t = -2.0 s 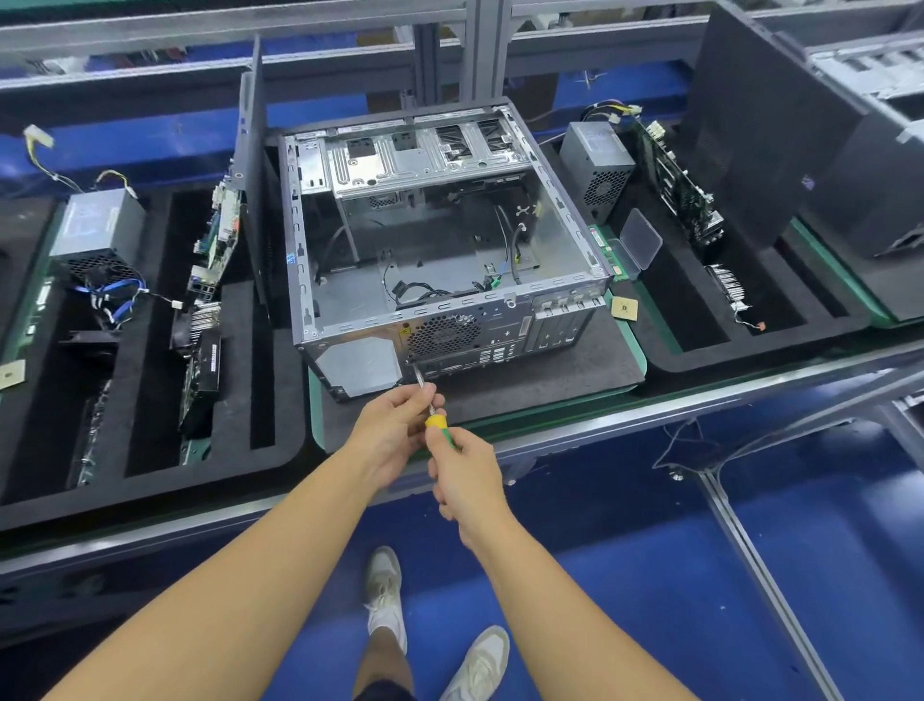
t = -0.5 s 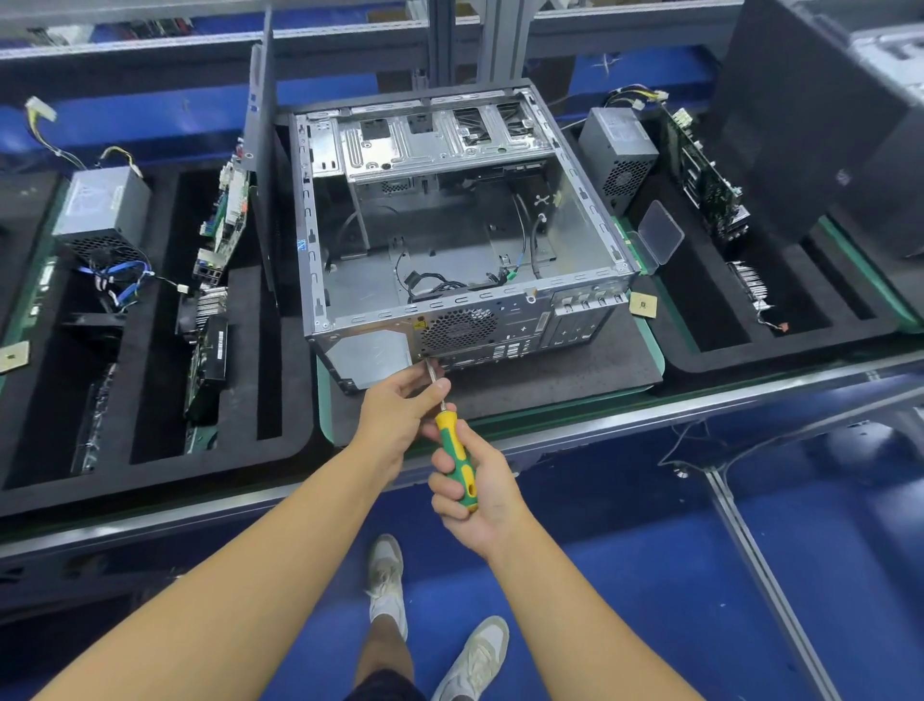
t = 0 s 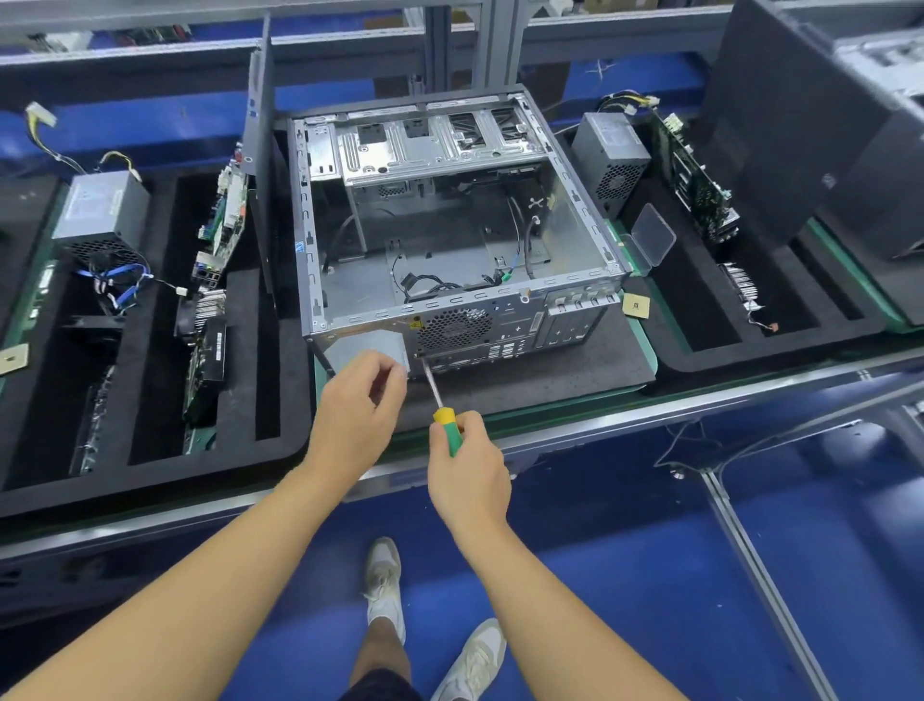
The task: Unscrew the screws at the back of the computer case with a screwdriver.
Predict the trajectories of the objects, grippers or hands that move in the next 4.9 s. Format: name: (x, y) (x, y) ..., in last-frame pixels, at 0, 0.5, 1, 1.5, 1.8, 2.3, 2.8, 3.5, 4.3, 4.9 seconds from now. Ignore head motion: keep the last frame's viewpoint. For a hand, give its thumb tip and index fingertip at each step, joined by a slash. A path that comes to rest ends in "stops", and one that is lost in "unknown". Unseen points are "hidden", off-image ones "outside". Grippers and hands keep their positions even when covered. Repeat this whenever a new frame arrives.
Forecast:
green and yellow screwdriver: (445, 416) (446, 422) (446, 429) (441, 434) (442, 428) (445, 426) (448, 429) (452, 435) (445, 428) (468, 441)
left hand: (398, 367)/(397, 385) (408, 335)/(404, 315) (404, 336)/(405, 316) (391, 334)/(402, 318) (392, 335)/(403, 319) (398, 329)/(406, 318) (399, 329)/(405, 316) (393, 328)/(401, 316) (426, 362)/(427, 379) (422, 372)/(426, 375)
right hand: (437, 425)/(448, 442) (428, 442)/(442, 441) (430, 462)/(445, 451) (440, 464)/(442, 457) (412, 456)/(440, 441) (422, 457)/(451, 446) (423, 456)/(449, 443) (453, 439)/(434, 448) (431, 452)/(454, 438) (464, 473)/(467, 456)

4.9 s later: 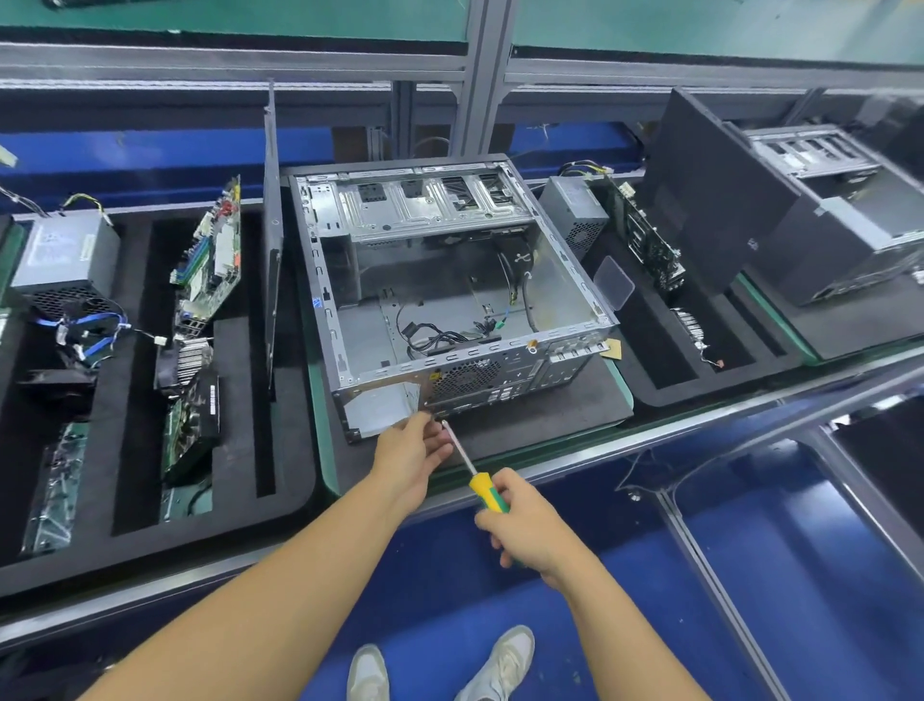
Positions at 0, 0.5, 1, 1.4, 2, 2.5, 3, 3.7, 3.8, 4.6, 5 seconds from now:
green and yellow screwdriver: (482, 484) (665, 402) (746, 361) (652, 368) (503, 458) (509, 452) (510, 451) (519, 458) (521, 444) (520, 448) (518, 457)
left hand: (431, 419)/(435, 421) (622, 405)/(631, 414) (658, 371)/(662, 369) (604, 370)/(617, 373) (455, 389)/(474, 380) (455, 386)/(457, 374) stops
right hand: (481, 515)/(482, 499) (647, 405)/(649, 413) (731, 366)/(726, 369) (660, 369)/(626, 362) (503, 462)/(491, 484) (509, 459)/(497, 479) (510, 459)/(499, 486) (521, 450)/(496, 471) (522, 450)/(524, 470) (507, 460)/(526, 459) (516, 460)/(514, 467)

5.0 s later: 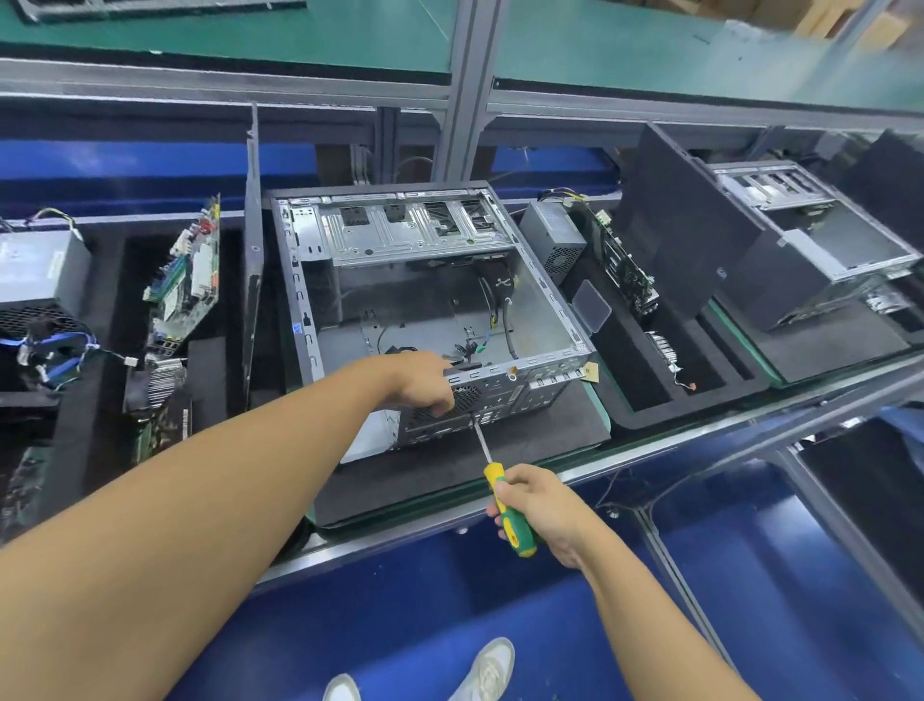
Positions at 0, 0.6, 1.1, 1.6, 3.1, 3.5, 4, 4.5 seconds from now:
left hand: (438, 412)/(438, 398) (440, 412)/(441, 394) (437, 412)/(444, 396) (438, 412)/(436, 394) (467, 371)/(459, 348) (476, 433)/(477, 441) (475, 417)/(474, 421) (469, 416)/(474, 422)
right hand: (496, 486)/(494, 493) (499, 491)/(512, 487) (501, 488)/(503, 490) (508, 487)/(501, 492) (493, 485)/(510, 480) (490, 490)/(510, 481) (495, 489)/(514, 480) (507, 513)/(525, 505)

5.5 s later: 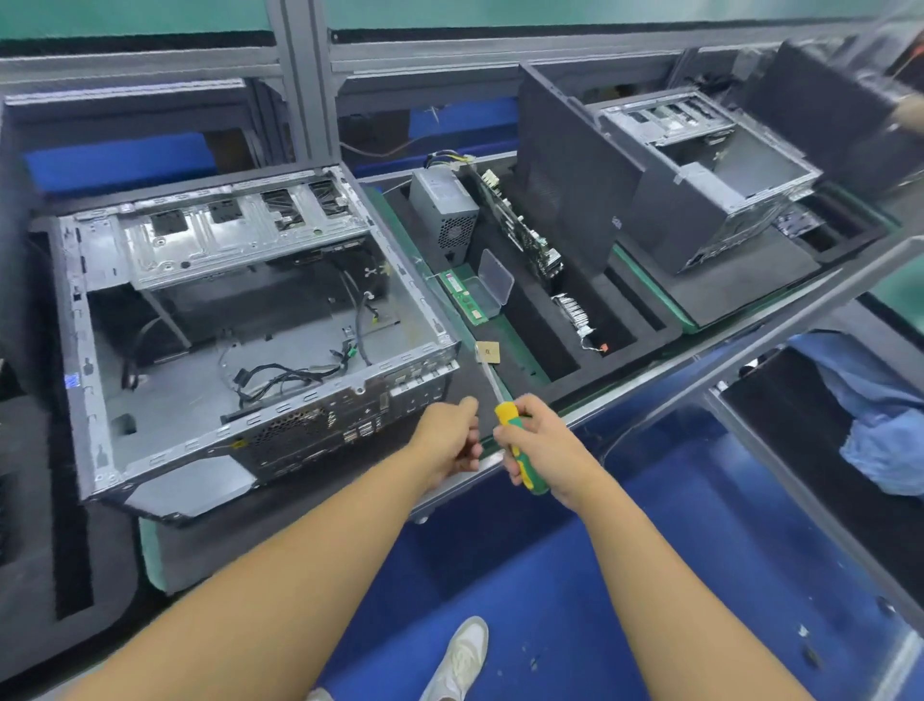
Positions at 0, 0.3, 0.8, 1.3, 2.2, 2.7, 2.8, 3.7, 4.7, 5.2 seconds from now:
green and yellow screwdriver: (511, 425) (592, 365) (573, 335) (393, 354) (252, 539) (275, 525) (275, 520) (287, 532) (265, 548) (269, 534)
left hand: (470, 408)/(475, 424) (529, 354)/(538, 365) (536, 366)/(552, 370) (356, 371)/(373, 347) (245, 428)/(261, 394) (244, 431)/(260, 397) (242, 431)/(259, 395) (246, 431)/(258, 396) (248, 434)/(252, 402) (245, 430)/(253, 402)
right hand: (495, 433)/(504, 425) (574, 375)/(585, 375) (560, 345)/(568, 342) (383, 352)/(365, 359) (249, 542)/(239, 544) (270, 538)/(283, 507) (269, 535)/(276, 514) (283, 525)/(279, 561) (270, 557)/(252, 586) (251, 547)/(283, 562)

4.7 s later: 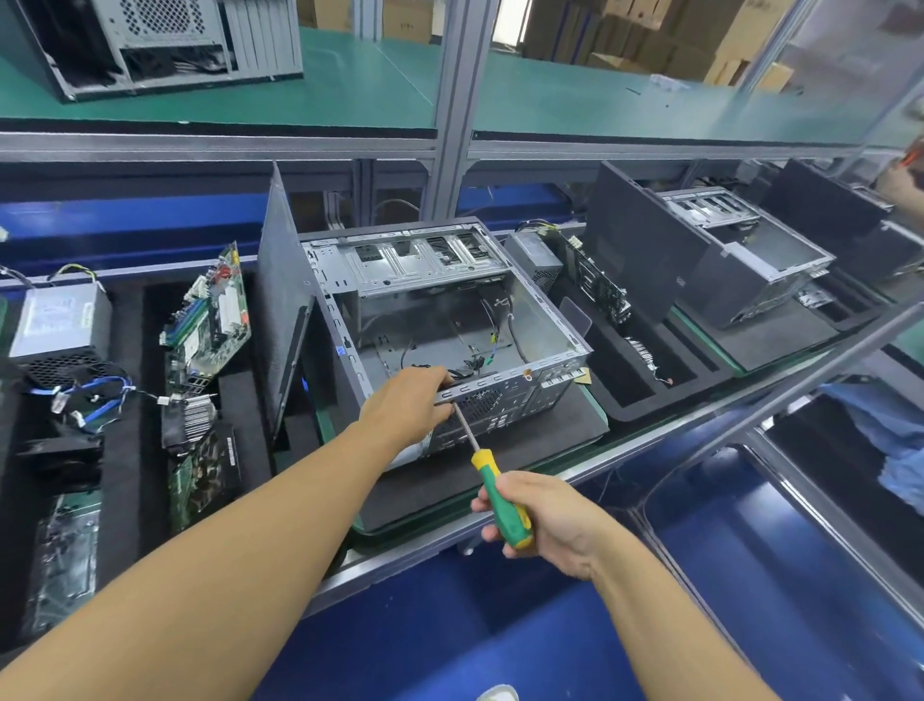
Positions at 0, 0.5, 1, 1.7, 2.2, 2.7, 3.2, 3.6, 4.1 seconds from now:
right hand: (493, 480)/(481, 499) (480, 471)/(488, 492) (500, 483)/(486, 493) (509, 472)/(500, 491) (501, 475)/(471, 494) (508, 472)/(488, 487) (501, 490)/(513, 489) (497, 470)/(481, 498) (500, 489)/(487, 508)

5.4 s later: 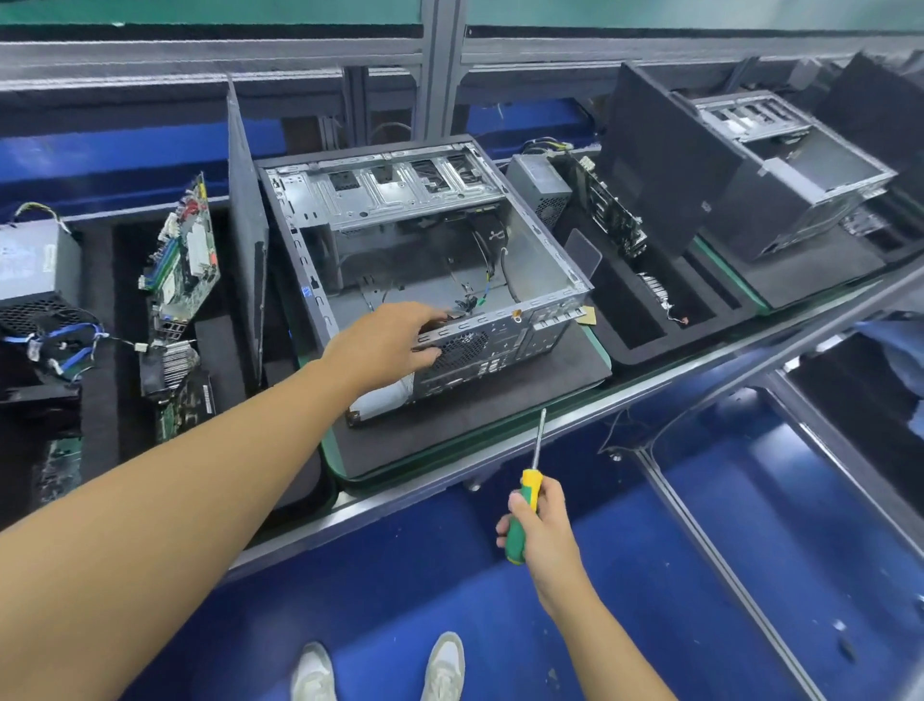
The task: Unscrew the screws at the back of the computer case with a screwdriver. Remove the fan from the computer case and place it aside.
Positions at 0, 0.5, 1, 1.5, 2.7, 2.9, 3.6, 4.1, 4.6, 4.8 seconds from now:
green and yellow screwdriver: (531, 484) (551, 439) (574, 388) (559, 287) (668, 193) (652, 197) (595, 231) (558, 193) (552, 218) (549, 233)
black cooling fan: hidden hidden (444, 277) (509, 273) (639, 200) (625, 216) (585, 241) (553, 207) (548, 227) (544, 239)
left hand: (436, 350)/(447, 315) (441, 325)/(442, 323) (429, 255)/(447, 251) (500, 273)/(515, 256) (642, 238)/(638, 196) (609, 249)/(588, 223) (584, 238)/(586, 246) (592, 239)/(591, 246) stops
right hand: (513, 499)/(514, 488) (532, 454)/(534, 447) (543, 391)/(552, 396) (523, 258)/(517, 272) (639, 196)/(641, 202) (641, 206)/(648, 191) (593, 242)/(600, 232) (577, 197)/(567, 195) (569, 224)/(561, 217) (561, 242)/(552, 220)

